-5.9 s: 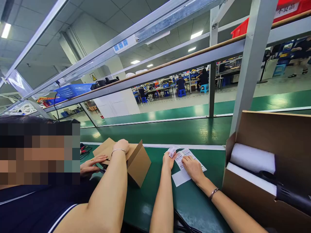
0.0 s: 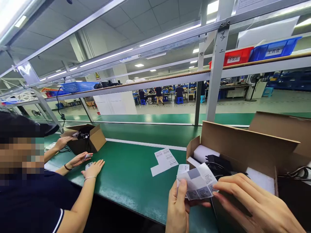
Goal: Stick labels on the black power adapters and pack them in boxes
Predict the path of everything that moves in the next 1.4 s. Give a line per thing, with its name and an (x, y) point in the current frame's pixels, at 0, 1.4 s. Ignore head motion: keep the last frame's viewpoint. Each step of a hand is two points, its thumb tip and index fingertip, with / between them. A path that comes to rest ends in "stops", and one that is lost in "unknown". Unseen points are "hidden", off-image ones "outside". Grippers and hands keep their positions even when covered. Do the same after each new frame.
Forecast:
small barcode label strip: (183, 172) (201, 191)
sheet of grey labels: (198, 183) (209, 232)
left hand: (183, 178)/(190, 175) (200, 195)/(207, 221)
right hand: (220, 198)/(213, 194) (208, 215)/(201, 205)

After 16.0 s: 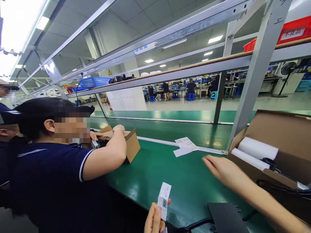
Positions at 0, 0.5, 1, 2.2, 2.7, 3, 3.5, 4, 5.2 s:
black power adapter with cables: (227, 219) (227, 219) (227, 219) (227, 219) (227, 219) (227, 219) (225, 218) (228, 226) (227, 214)
white L-shaped label sheet: (185, 147) (183, 158) (188, 156) (189, 151) stops
printed rating label: hidden hidden hidden (177, 139) (209, 170) (231, 218) (227, 216) (226, 215) (229, 211)
right hand: (205, 163)/(205, 167) (178, 145)/(179, 144) (178, 146)/(179, 145) (177, 140)/(178, 139) (207, 161)/(212, 168) (228, 205)/(239, 219) (223, 201)/(234, 216) (223, 200)/(234, 216) outside/(205, 207)

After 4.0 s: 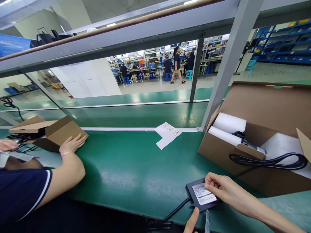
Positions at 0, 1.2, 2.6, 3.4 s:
black power adapter with cables: (203, 194) (203, 187) (264, 131) (264, 131)
small barcode label strip: hidden hidden (211, 144) (254, 169)
sheet of grey labels: (207, 221) hidden (231, 194) outside
printed rating label: (204, 194) (204, 184) hidden hidden
left hand: (97, 145)/(91, 150) (46, 118)/(52, 127) (208, 147)/(209, 160) (249, 174)/(238, 178)
right hand: (201, 181)/(210, 191) (200, 228)/(184, 189) unknown

